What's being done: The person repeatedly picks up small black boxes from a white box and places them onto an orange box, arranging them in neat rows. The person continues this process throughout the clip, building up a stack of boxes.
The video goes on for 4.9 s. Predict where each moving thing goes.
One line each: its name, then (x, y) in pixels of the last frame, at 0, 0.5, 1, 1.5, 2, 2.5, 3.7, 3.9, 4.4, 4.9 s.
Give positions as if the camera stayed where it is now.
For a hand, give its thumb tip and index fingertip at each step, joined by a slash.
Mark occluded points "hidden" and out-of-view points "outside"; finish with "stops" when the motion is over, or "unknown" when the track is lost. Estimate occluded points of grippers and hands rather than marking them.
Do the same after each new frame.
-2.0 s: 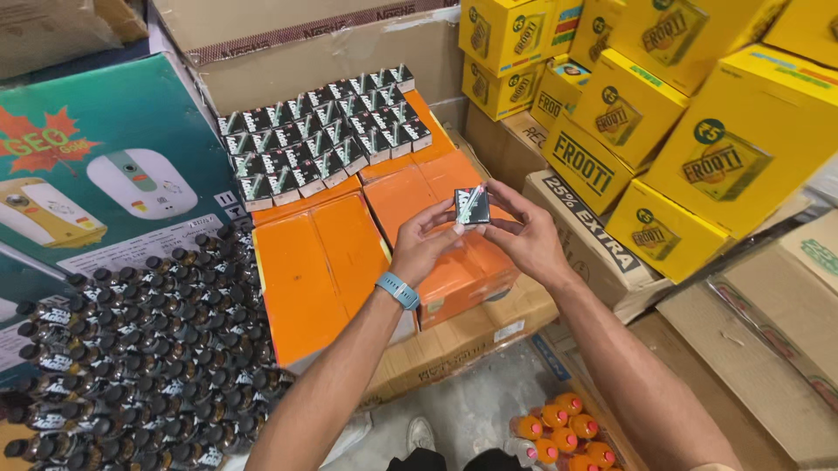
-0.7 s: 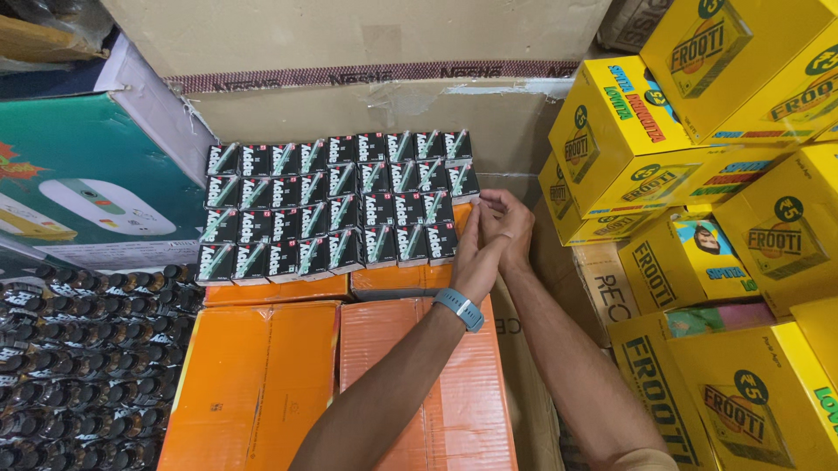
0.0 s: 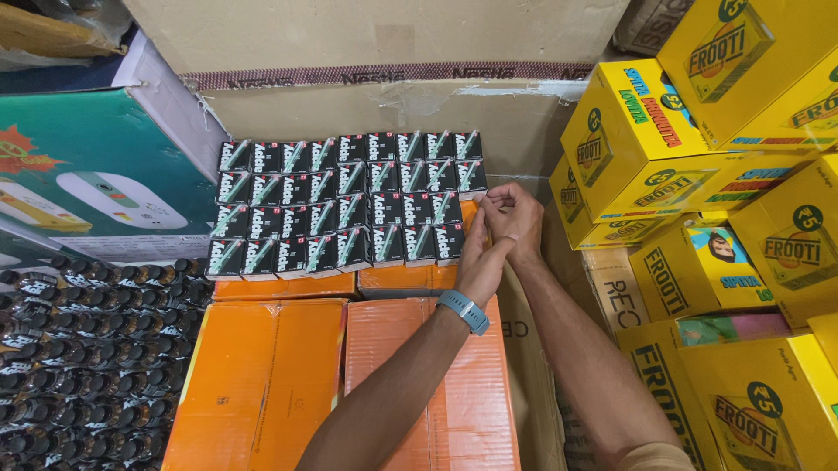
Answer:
left hand: (519, 232)/(483, 202) (517, 235)/(493, 202) (508, 338)/(530, 279) outside outside unknown
right hand: (481, 198)/(487, 193) (493, 199)/(493, 190) (549, 325)/(568, 281) outside unknown

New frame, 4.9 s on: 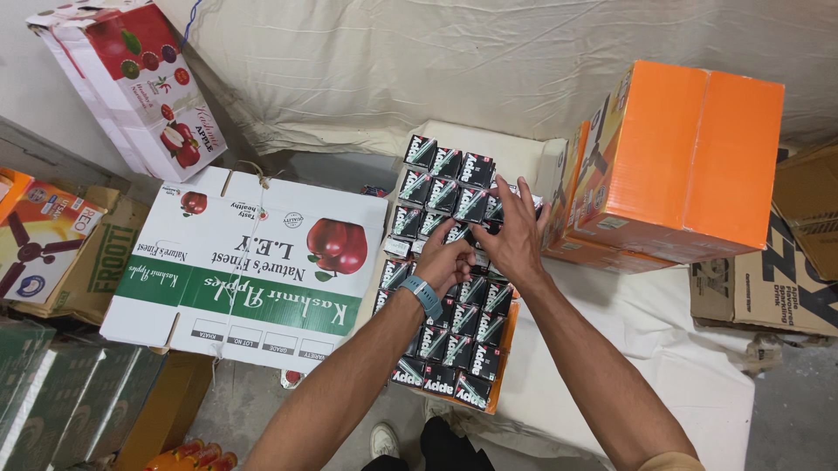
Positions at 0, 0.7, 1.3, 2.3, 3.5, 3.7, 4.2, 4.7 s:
small black Appy carton: (471, 205) (375, 237) outside outside hidden hidden hidden hidden
left hand: (470, 249)/(451, 223) (381, 243)/(371, 216) outside outside unknown
right hand: (473, 229)/(496, 177) (387, 260)/(391, 206) outside outside unknown

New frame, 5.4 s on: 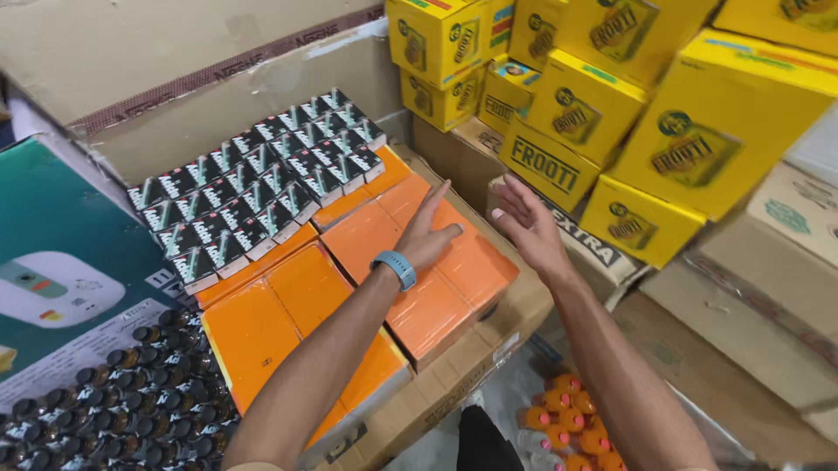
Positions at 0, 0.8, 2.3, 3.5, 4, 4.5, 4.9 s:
left hand: (462, 228)/(450, 180) outside unknown
right hand: (493, 216)/(506, 175) outside unknown

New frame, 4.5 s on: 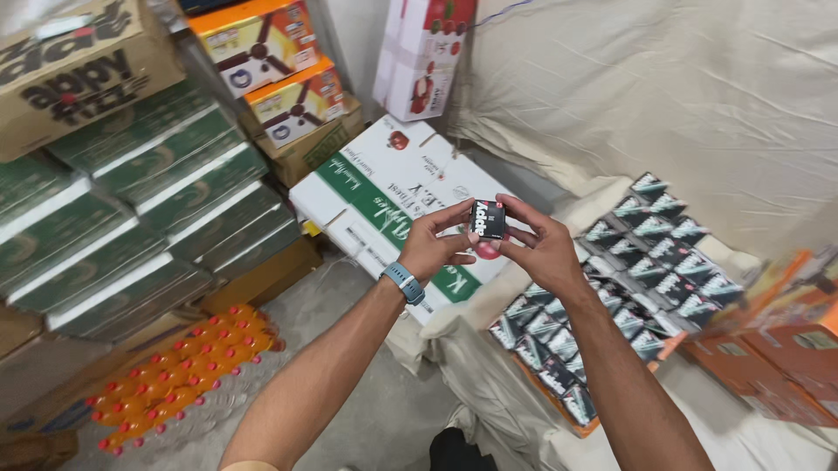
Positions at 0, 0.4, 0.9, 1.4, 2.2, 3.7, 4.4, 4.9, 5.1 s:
small black Appy carton: (488, 218) (190, 319) outside outside outside outside outside stops
left hand: (481, 238)/(472, 200) (230, 323)/(211, 283) outside outside outside outside outside outside outside
right hand: (491, 247)/(502, 192) (239, 329)/(223, 270) outside outside outside outside outside outside outside

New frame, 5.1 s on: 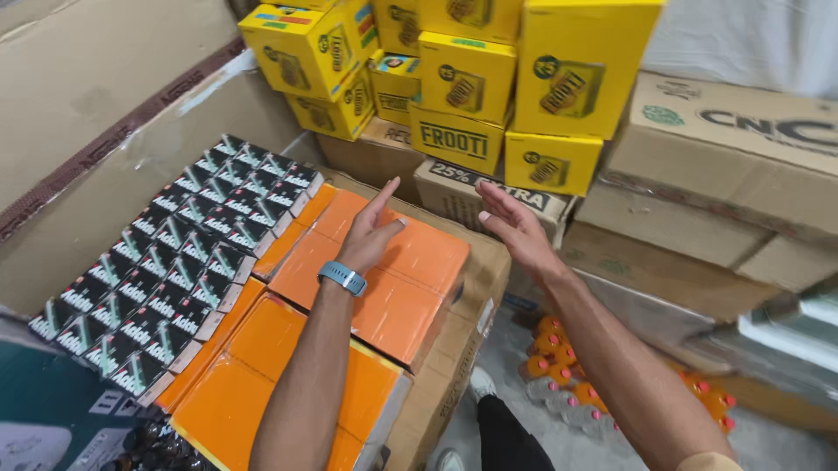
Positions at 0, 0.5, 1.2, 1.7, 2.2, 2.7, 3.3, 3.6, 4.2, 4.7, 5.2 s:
left hand: (402, 224)/(396, 178) (651, 366)/(687, 305) outside unknown
right hand: (480, 219)/(483, 181) (761, 405)/(798, 353) unknown

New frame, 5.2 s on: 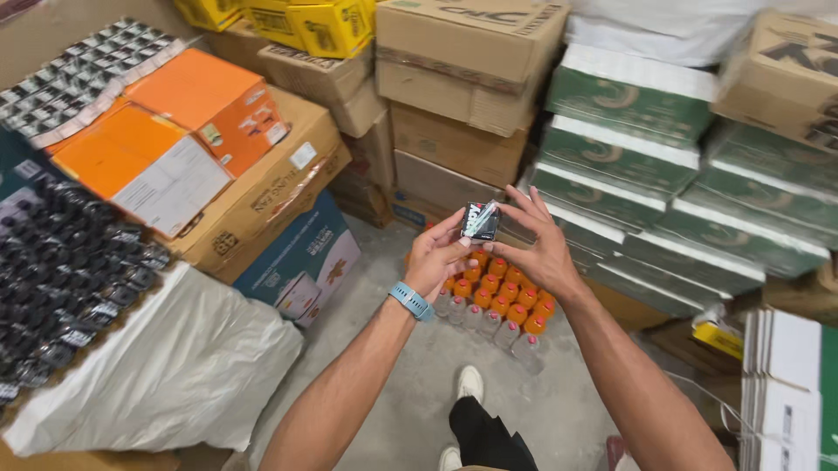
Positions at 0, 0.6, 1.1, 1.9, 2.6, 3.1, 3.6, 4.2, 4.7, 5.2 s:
small black Appy carton: (481, 221) (291, 146) (194, 125) (142, 82) (138, 88) (136, 86) (132, 76) (132, 76) hidden hidden
left hand: (471, 241)/(464, 209) (293, 161)/(277, 145) (193, 136)/(187, 136) (142, 86)/(133, 87) (142, 99)/(138, 98) (138, 101)/(136, 100) (104, 64)/(83, 42) (195, 113)/(195, 77) (370, 190)/(398, 150) outside
right hand: (485, 250)/(495, 207) (307, 163)/(296, 131) (209, 144)/(205, 116) (154, 93)/(140, 69) (150, 96)/(141, 83) (148, 95)/(136, 80) (147, 39)/(131, 19) (246, 95)/(245, 67) (435, 206)/(459, 172) outside

